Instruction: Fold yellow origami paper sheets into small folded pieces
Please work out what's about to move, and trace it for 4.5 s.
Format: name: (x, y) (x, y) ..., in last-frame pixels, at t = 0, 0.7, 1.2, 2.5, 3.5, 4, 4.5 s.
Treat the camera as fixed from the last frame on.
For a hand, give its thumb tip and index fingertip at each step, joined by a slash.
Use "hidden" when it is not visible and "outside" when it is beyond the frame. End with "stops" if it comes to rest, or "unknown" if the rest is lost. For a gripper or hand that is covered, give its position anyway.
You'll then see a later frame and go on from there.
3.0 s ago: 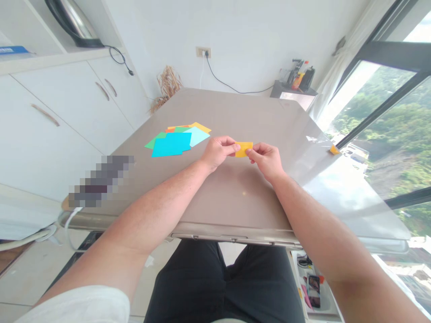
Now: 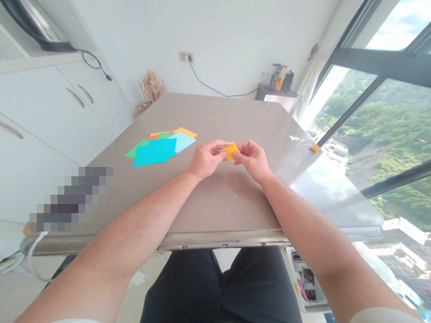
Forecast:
left hand: (231, 152)/(231, 145) (234, 150)/(232, 147) (228, 149)/(230, 144) stops
right hand: (231, 154)/(237, 151) (232, 150)/(236, 151) (231, 150)/(234, 150) (239, 152)/(232, 148) (239, 152)/(232, 148) stops

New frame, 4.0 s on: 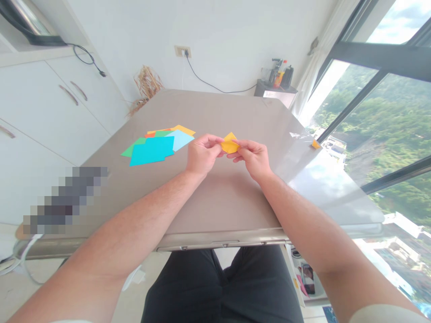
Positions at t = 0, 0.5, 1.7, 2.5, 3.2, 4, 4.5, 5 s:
left hand: (223, 146)/(224, 141) (226, 144)/(224, 141) (223, 147)/(221, 144) (231, 145)/(225, 146) (235, 147)/(228, 150) (234, 149)/(228, 146) stops
right hand: (239, 150)/(231, 144) (238, 150)/(229, 143) (238, 150)/(234, 150) (237, 150)/(235, 147) (231, 147)/(232, 152) (231, 146)/(233, 149) (228, 151)/(236, 157) (228, 152)/(237, 157)

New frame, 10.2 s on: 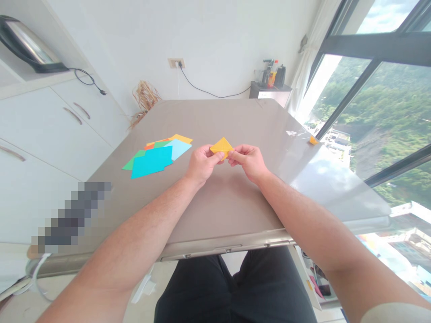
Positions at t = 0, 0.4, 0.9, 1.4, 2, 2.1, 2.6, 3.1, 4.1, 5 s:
folded yellow origami paper: (222, 147) (223, 147) (225, 148) (218, 143) (224, 148) (224, 149) (225, 149) (225, 150) (219, 150) (214, 143)
left hand: (226, 153)/(223, 152) (226, 153)/(224, 153) (229, 154)/(225, 155) (227, 150)/(219, 148) (223, 150)/(218, 154) (222, 150)/(218, 153) (222, 150)/(219, 153) (222, 151)/(218, 154) (218, 150)/(215, 153) (210, 146)/(207, 156)

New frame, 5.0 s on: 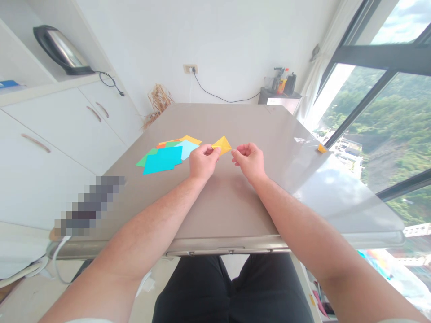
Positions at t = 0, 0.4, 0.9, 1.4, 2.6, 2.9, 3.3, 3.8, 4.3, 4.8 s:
folded yellow origami paper: (222, 145) (232, 145) (228, 152) (229, 154) stops
left hand: (219, 149)/(215, 157) (232, 157)/(231, 153) (230, 156)/(226, 154) (228, 155)/(227, 153) (227, 152)/(223, 151) (229, 154)/(226, 151) (230, 156)/(226, 154) stops
right hand: (232, 150)/(236, 152) (227, 152)/(228, 153) (229, 157)/(231, 159) (231, 155)/(230, 157) (232, 156)/(229, 150) (229, 155)/(231, 156) stops

